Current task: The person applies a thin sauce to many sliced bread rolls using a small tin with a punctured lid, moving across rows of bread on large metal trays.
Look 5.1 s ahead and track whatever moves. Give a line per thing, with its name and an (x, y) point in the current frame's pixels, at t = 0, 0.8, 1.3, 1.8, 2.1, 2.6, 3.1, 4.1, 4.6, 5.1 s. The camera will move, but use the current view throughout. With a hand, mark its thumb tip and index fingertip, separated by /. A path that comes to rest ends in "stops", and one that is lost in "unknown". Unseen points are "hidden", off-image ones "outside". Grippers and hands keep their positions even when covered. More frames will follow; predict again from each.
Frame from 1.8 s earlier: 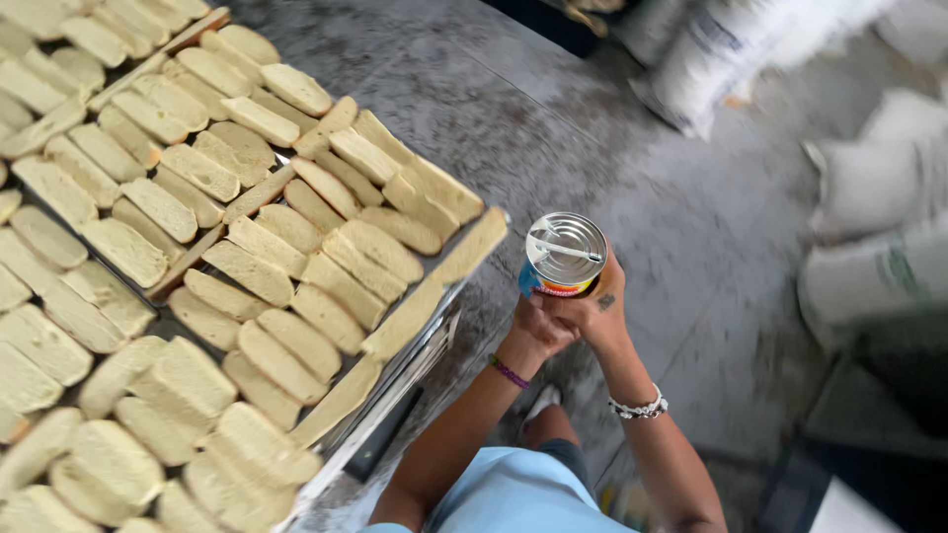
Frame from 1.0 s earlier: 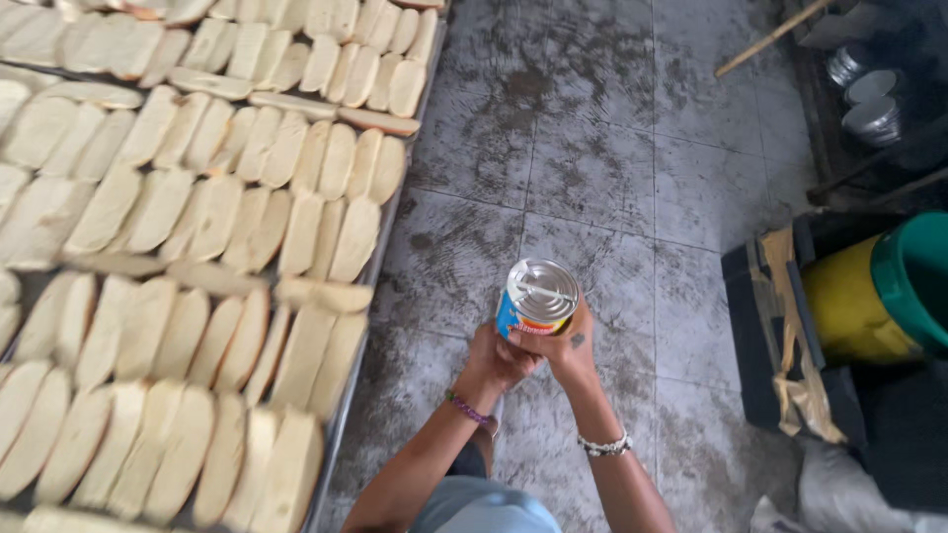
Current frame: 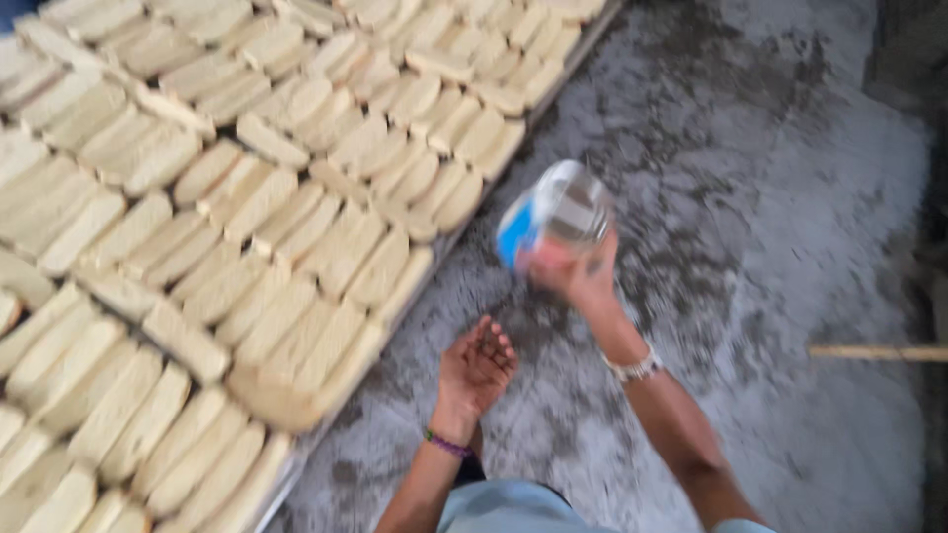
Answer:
small tin can with yellow and blue label: (554, 221) (400, 91) (314, 8) (276, 0) outside outside (178, 7) (76, 82) (188, 33) (104, 118)
left hand: (475, 328)/(484, 319) (380, 176)/(388, 171) (311, 140)/(326, 119) (280, 159)/(305, 131) (243, 156)/(259, 127) (171, 255)/(179, 218) (173, 309)/(157, 308) (158, 299)/(136, 286) (149, 288)/(134, 277) (149, 272)/(128, 260)
right hand: (555, 248)/(579, 193) (401, 126)/(400, 77) (320, 61)/(316, 1) (278, 43)/outside (262, 30)/outside (222, 19)/outside (217, 11)/outside (123, 97)/(32, 51) (227, 38)/(170, 10) (151, 121)/(66, 93)

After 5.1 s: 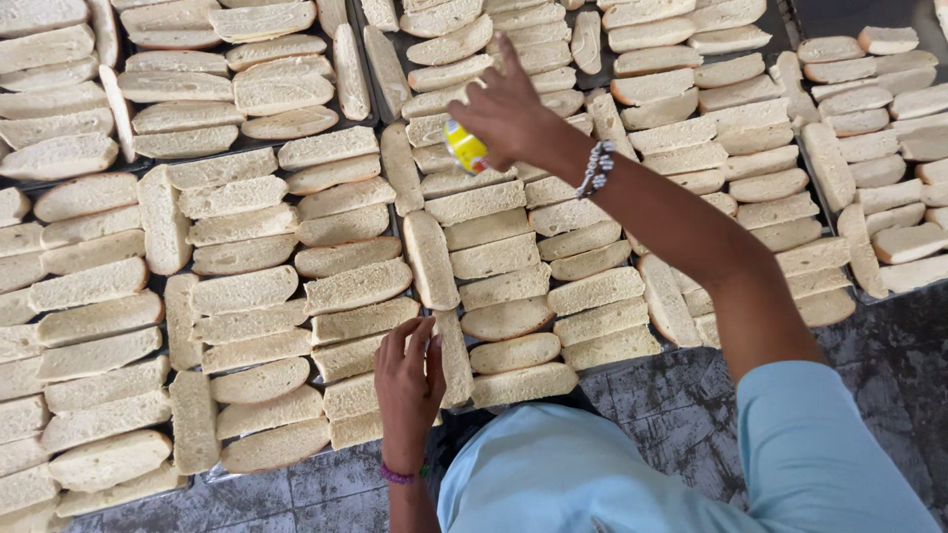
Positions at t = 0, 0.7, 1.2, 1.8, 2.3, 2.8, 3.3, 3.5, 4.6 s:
small tin can with yellow and blue label: (470, 144) (552, 122) (439, 173) (562, 127) (482, 181) (534, 169) (541, 194) (491, 226) (528, 257)
left hand: (436, 338)/(429, 318) (432, 331)/(427, 312) (445, 331)/(425, 305) (438, 333)/(417, 310) (440, 325)/(417, 304) (434, 328)/(414, 307) (440, 325)/(421, 302) stops
right hand: (502, 166)/(459, 108) (585, 143)/(551, 91) (477, 186)/(428, 136) (587, 155)/(557, 98) (517, 201)/(472, 143) (561, 196)/(526, 131) (579, 214)/(534, 157) (529, 247)/(485, 186) (572, 270)/(521, 216)

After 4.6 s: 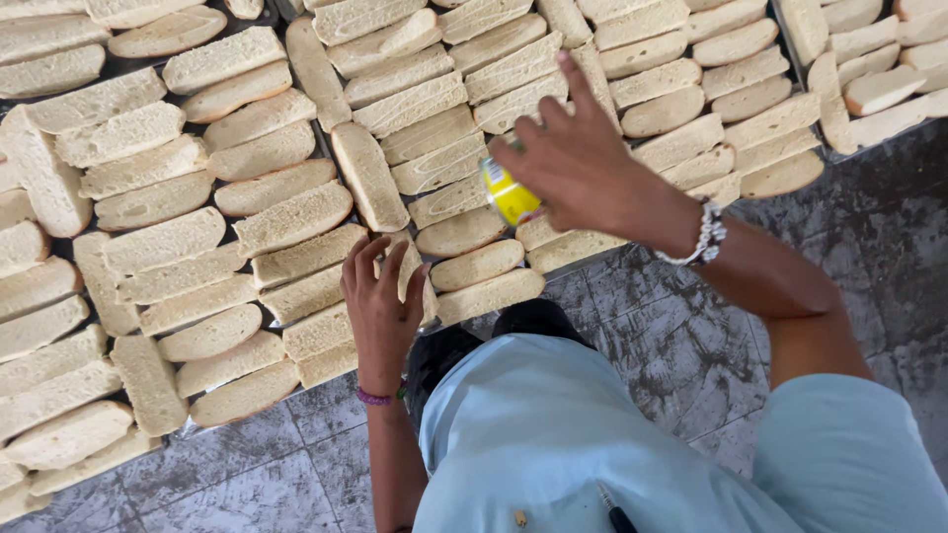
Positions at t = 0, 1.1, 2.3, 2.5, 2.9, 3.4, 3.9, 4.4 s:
small tin can with yellow and blue label: (512, 190) (521, 206) (475, 203) (483, 188) (598, 123) (486, 212) (466, 126) outside
left hand: (424, 267)/(403, 241) (414, 266)/(399, 242) (396, 271)/(378, 244) (394, 271)/(373, 246) (388, 275)/(367, 249) (383, 274)/(361, 250) (389, 271)/(368, 246) (373, 252)/(351, 224)
right hand: (559, 203)/(505, 144) (569, 222)/(508, 160) (522, 212)/(458, 160) (524, 207)/(464, 144) (630, 145)/(589, 77) (535, 222)/(464, 172) (508, 124)/(437, 94) outside

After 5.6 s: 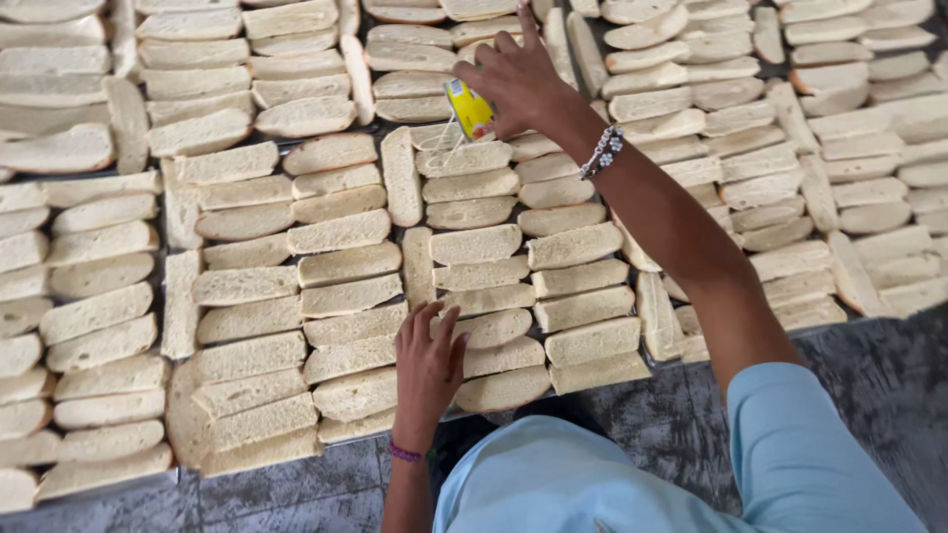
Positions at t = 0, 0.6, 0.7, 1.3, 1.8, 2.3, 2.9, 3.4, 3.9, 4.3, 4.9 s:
small tin can with yellow and blue label: (474, 107) (586, 124) (564, 130) (502, 160) (601, 146) (500, 183) (598, 174) (527, 206) (568, 216) (605, 209) (534, 259)
left hand: (464, 335)/(455, 307) (473, 343)/(468, 315) (476, 342)/(469, 314) (478, 337)/(470, 309) (480, 339)/(472, 312) (484, 336)/(474, 307) (481, 331)/(467, 298) stops
right hand: (493, 139)/(468, 75) (600, 155)/(585, 96) (577, 163)/(559, 99) (525, 187)/(498, 125) (620, 173)/(604, 122) (525, 211)/(498, 149) (619, 201)/(602, 147) (549, 236)/(523, 165) (591, 241)/(564, 179) (636, 229)/(609, 175) (572, 276)/(529, 220)

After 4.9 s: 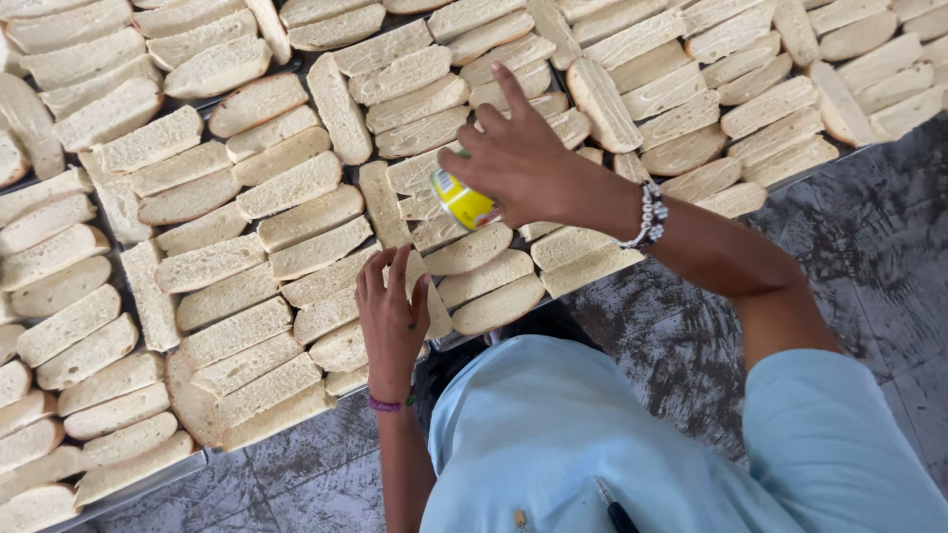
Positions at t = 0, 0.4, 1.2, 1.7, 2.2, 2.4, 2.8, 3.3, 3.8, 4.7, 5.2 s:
small tin can with yellow and blue label: (465, 195) (558, 151) (473, 209) (579, 153) (454, 217) (474, 210) (613, 139) (540, 178) (646, 98) (484, 144) (381, 75)
left hand: (426, 276)/(405, 244) (423, 282)/(402, 251) (420, 282)/(398, 254) (420, 288)/(397, 258) (414, 286)/(392, 259) (412, 289)/(391, 266) (453, 285)/(431, 259) (474, 282)/(454, 255) (476, 284)/(455, 257) (422, 296)/(397, 276) (333, 299)/(301, 280)
right hand: (507, 206)/(452, 154) (593, 165)/(554, 115) (519, 218)/(456, 168) (611, 158)/(571, 117) (499, 225)/(437, 180) (520, 221)/(457, 172) (641, 169)/(608, 105) (584, 190)/(537, 143) (669, 127)/(650, 67) (522, 150)/(458, 115) (416, 88)/(358, 52)

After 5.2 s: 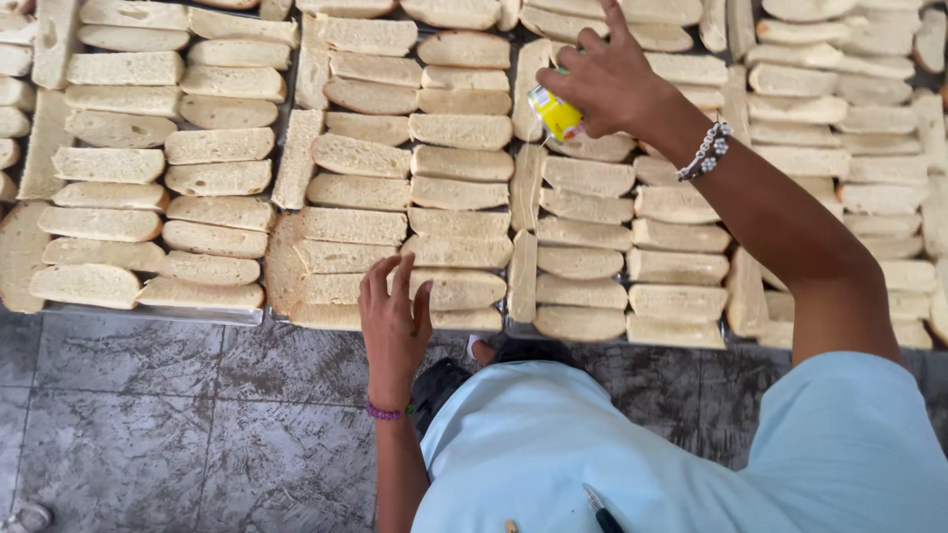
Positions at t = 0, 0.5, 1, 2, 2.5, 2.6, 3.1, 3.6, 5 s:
small tin can with yellow and blue label: (558, 110) (568, 19) (538, 36) (644, 91) (542, 84) (565, 90) (668, 107) (567, 107) (552, 154)
left hand: (425, 284)/(410, 255) (406, 266)/(390, 235) (413, 261)/(408, 224) (439, 255)/(440, 222) (482, 258)/(483, 227) (479, 258)/(479, 226) (476, 253)/(478, 223) (477, 251)/(479, 220) (487, 255)/(489, 222)
right hand: (582, 134)/(551, 81) (588, 51)/outside (553, 72)/(542, 0) (662, 125)/(657, 65) (571, 119)/(553, 52) (587, 125)/(571, 54) (692, 144)/(687, 78) (588, 146)/(579, 72) (577, 182)/(562, 115)

